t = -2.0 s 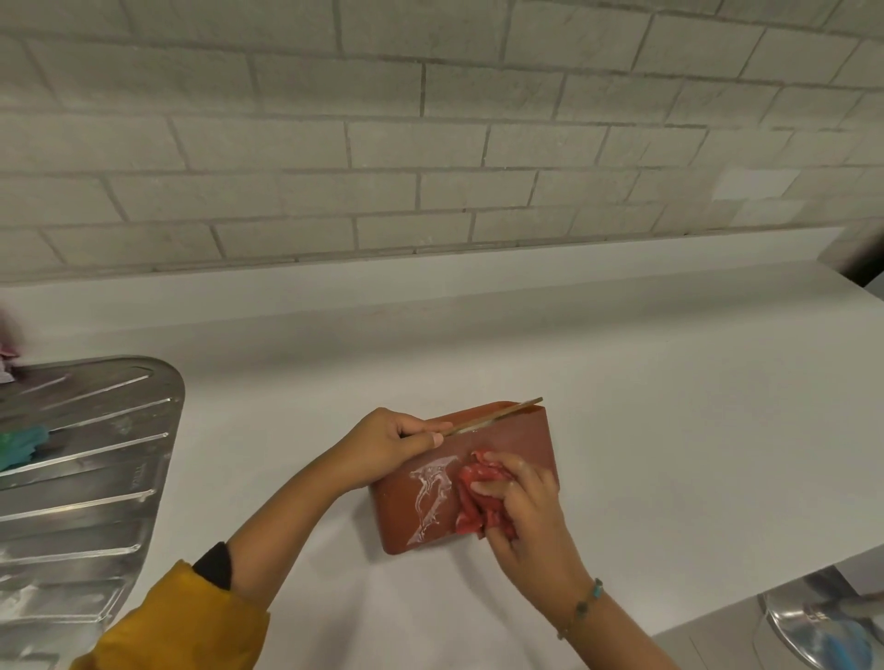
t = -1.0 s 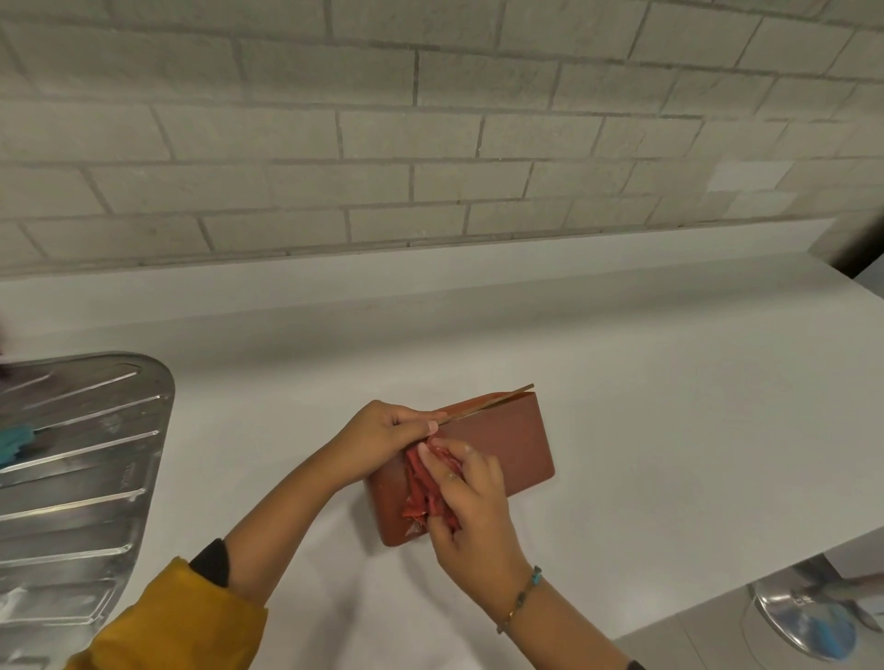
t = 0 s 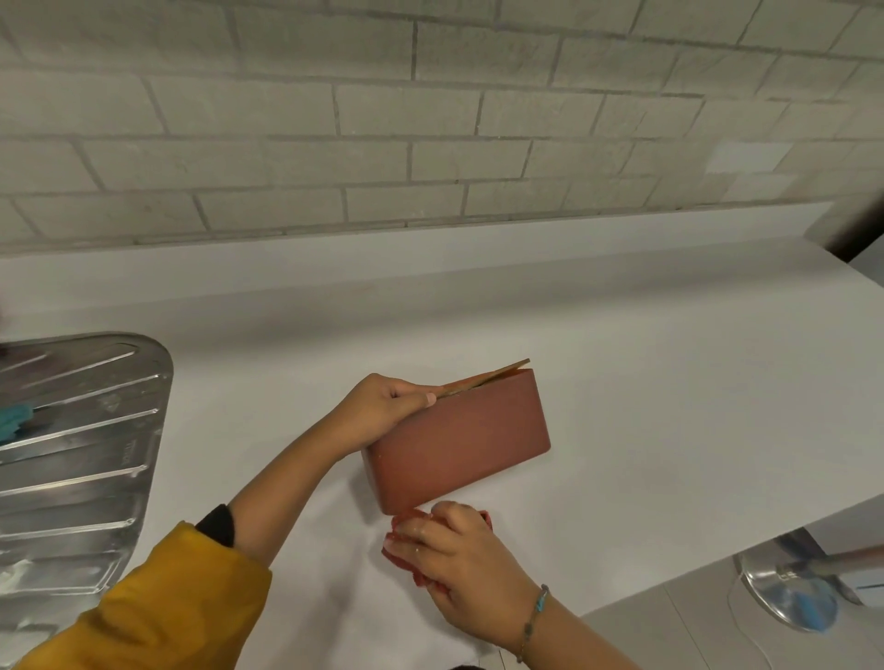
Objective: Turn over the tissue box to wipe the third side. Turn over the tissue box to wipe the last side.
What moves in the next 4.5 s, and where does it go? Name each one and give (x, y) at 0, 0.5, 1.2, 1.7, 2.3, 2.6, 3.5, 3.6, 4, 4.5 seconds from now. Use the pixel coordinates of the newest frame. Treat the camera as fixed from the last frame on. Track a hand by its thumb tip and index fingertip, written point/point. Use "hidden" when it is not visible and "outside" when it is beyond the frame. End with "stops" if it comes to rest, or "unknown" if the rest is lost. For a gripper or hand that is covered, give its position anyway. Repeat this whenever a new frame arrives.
reddish-brown tissue box with yellow lid: (457, 437) (459, 441) (462, 424) (464, 409) (467, 424) (466, 424) (455, 420) (452, 416) (450, 405) (447, 397)
red rag: (428, 547) (488, 536) (488, 536) (488, 536) (488, 532) (479, 530) (530, 407) (520, 402) (522, 415) (512, 434)
left hand: (432, 393)/(450, 391) (435, 399)/(455, 393) (491, 372)/(474, 371) (456, 377)/(450, 362) (439, 408)/(441, 382) (436, 406)/(441, 382) (430, 399)/(437, 381) (427, 391)/(436, 377) (423, 380)/(430, 371) (411, 365)/(421, 362)
right hand: (421, 565)/(384, 540) (503, 503)/(492, 481) (546, 481)/(525, 453) (504, 491)/(478, 480) (473, 587)/(506, 479) (487, 545)/(475, 497) (510, 412)/(519, 356) (516, 405)/(505, 356) (521, 421)/(505, 377) (505, 440)/(495, 400)

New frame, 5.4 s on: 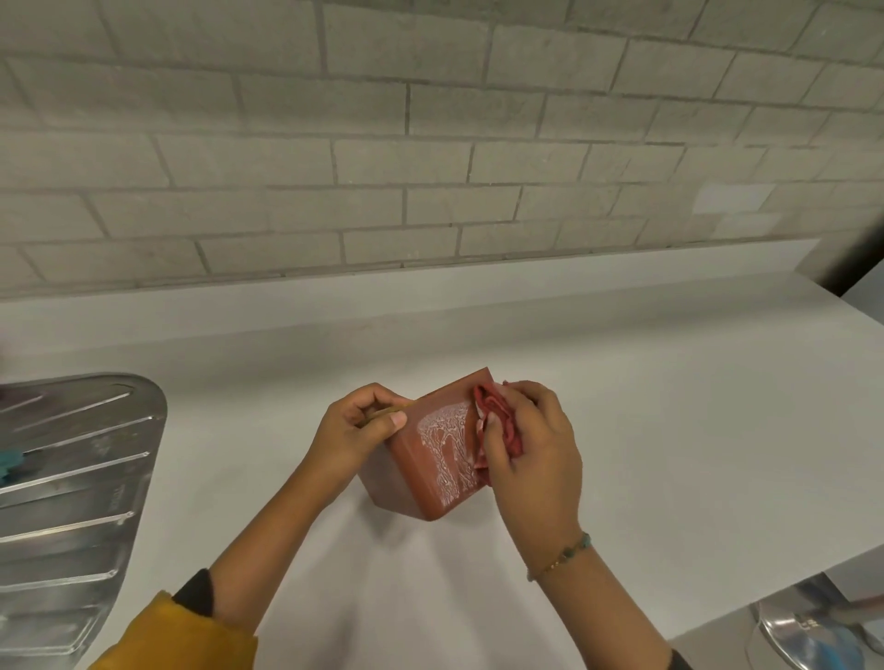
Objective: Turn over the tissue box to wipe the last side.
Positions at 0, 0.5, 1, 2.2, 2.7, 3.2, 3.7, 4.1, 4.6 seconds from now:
red rag: (496, 426) (499, 428) (494, 442) (470, 429) (469, 434) (435, 473) (458, 523) (526, 568) (537, 566)
left hand: (405, 418)/(413, 411) (408, 420)/(416, 413) (403, 418)/(414, 411) (400, 414)/(411, 410) (398, 411)/(410, 411) (392, 401)/(403, 407) (395, 410)/(409, 413) (386, 404)/(401, 410) (373, 449)/(418, 427)
right hand: (496, 411)/(492, 383) (501, 412)/(494, 388) (493, 425)/(488, 398) (473, 411)/(462, 388) (477, 413)/(460, 386) (435, 456)/(405, 441) (466, 513)/(430, 500) (523, 530)/(492, 511) (536, 510)/(498, 494)

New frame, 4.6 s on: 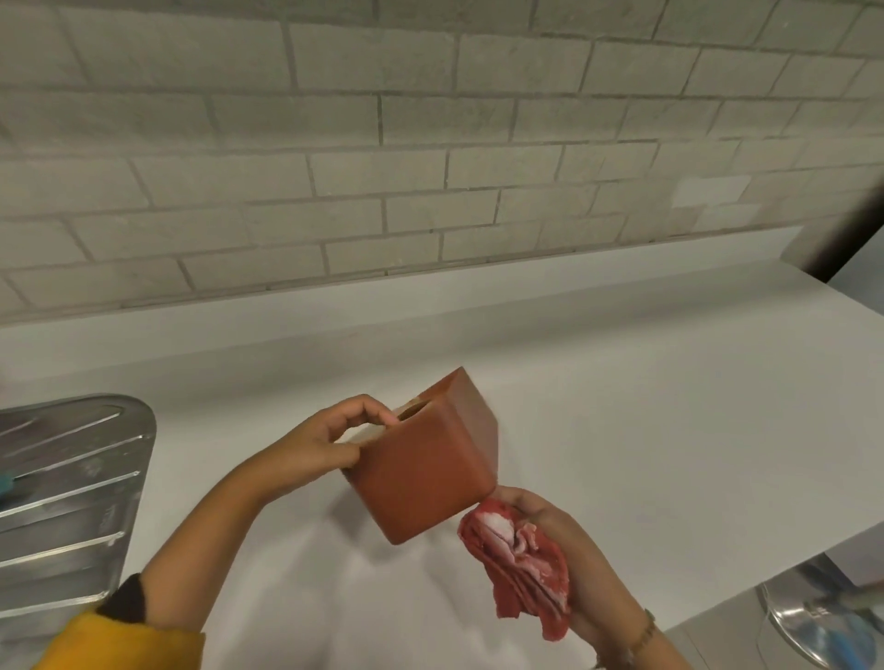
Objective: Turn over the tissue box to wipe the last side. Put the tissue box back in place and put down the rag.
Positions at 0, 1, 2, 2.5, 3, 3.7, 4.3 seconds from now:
reddish-brown tissue box with yellow lid: (421, 455) (411, 453) (402, 449) (396, 440) (384, 359) (383, 334) (378, 332)
red rag: (518, 564) (483, 567) (478, 535) (475, 528) (448, 422) (446, 388) (405, 385)
left hand: (353, 455)/(398, 431) (390, 512)/(393, 472) (394, 496)/(398, 443) (381, 487)/(361, 439) (366, 382)/(352, 362) (369, 354)/(358, 336) (333, 336)/(332, 327)
right hand: (517, 508)/(480, 494) (469, 530)/(456, 540) (453, 497)/(485, 430) (448, 496)/(475, 421) (422, 395)/(440, 345) (422, 368)/(432, 324) (386, 357)/(395, 344)

